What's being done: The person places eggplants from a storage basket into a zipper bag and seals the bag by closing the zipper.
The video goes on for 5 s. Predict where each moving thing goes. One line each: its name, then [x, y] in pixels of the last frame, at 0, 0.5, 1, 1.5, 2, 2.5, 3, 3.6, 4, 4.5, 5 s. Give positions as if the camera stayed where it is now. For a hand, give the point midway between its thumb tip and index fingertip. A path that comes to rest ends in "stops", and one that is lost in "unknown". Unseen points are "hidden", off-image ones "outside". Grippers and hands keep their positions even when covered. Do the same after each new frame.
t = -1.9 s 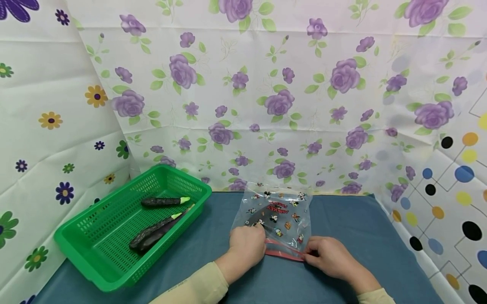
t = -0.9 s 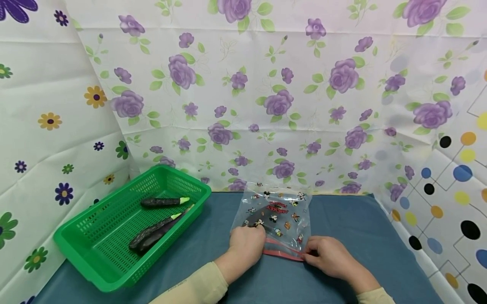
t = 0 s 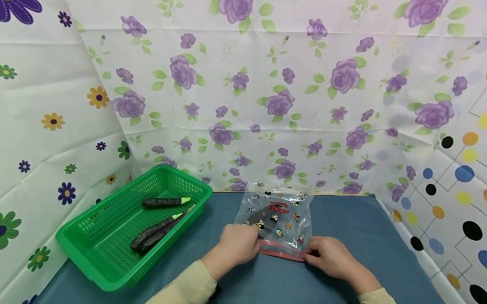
left hand: [251, 239] [247, 227] [241, 213] [232, 202] [224, 198] [214, 190] [202, 185] [189, 183] [181, 184] [175, 190] [170, 194]

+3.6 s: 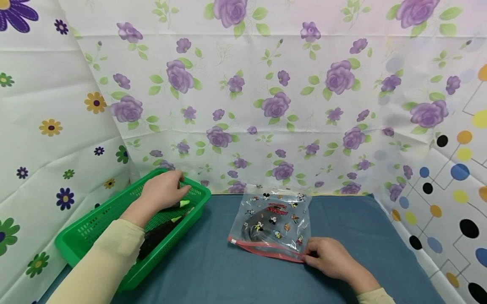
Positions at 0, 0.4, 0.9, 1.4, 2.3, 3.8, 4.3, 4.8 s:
left hand: [187, 186] [179, 187] [173, 193] [168, 198] [165, 206] [157, 214] unknown

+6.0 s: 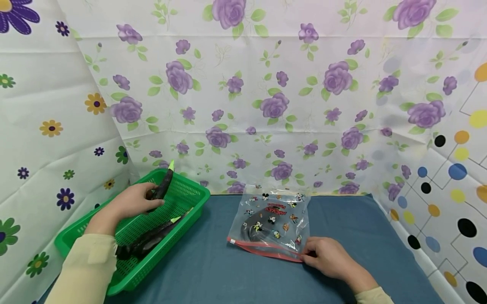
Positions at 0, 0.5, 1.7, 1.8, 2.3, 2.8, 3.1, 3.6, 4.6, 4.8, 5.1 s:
dark purple eggplant with a green stem: [162, 187] [164, 183] [179, 179] [181, 179] [191, 183] [199, 187] [205, 190] [214, 196] [232, 215] [235, 218] [237, 221]
left hand: [162, 194] [166, 190] [179, 187] [181, 188] [191, 190] [198, 193] [203, 195] [211, 201] [230, 219] [233, 222] [234, 227]

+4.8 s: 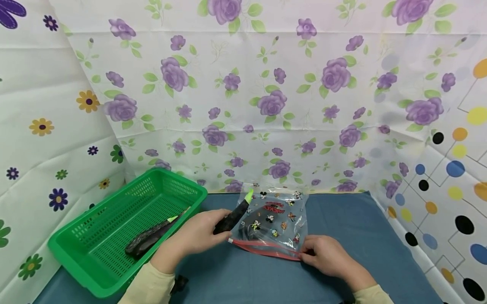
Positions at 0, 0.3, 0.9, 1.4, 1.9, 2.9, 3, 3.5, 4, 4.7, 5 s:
dark purple eggplant with a green stem: [233, 217] [235, 220] [242, 230] [248, 239] [250, 244] [251, 255] stops
left hand: [230, 222] [232, 226] [236, 236] [241, 243] [243, 248] [242, 258] [242, 258] [241, 257] [244, 254] [239, 254] [237, 254]

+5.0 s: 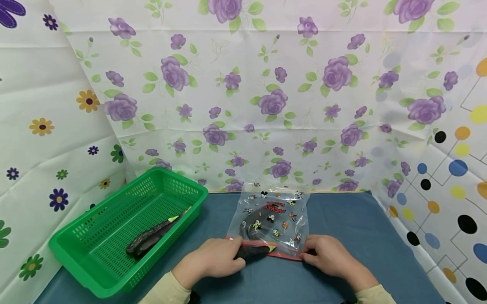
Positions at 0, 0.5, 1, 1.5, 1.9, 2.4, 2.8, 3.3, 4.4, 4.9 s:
dark purple eggplant with a green stem: [252, 252] [252, 249] [255, 247] [258, 245] [259, 243] [261, 241] [262, 240] [263, 239] [264, 232] [266, 231]
left hand: [238, 254] [241, 254] [244, 255] [247, 250] [248, 249] [251, 249] [253, 249] stops

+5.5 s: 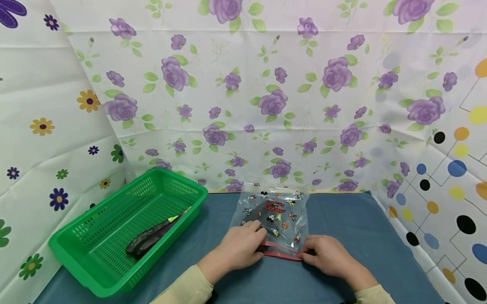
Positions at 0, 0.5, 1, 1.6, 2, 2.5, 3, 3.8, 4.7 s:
dark purple eggplant with a green stem: [266, 231] [265, 229] [266, 229] [265, 225] [265, 223] [267, 219] stops
left hand: [259, 245] [261, 242] [261, 246] [262, 245] [263, 243] [265, 239] [264, 237] [263, 237] [255, 230]

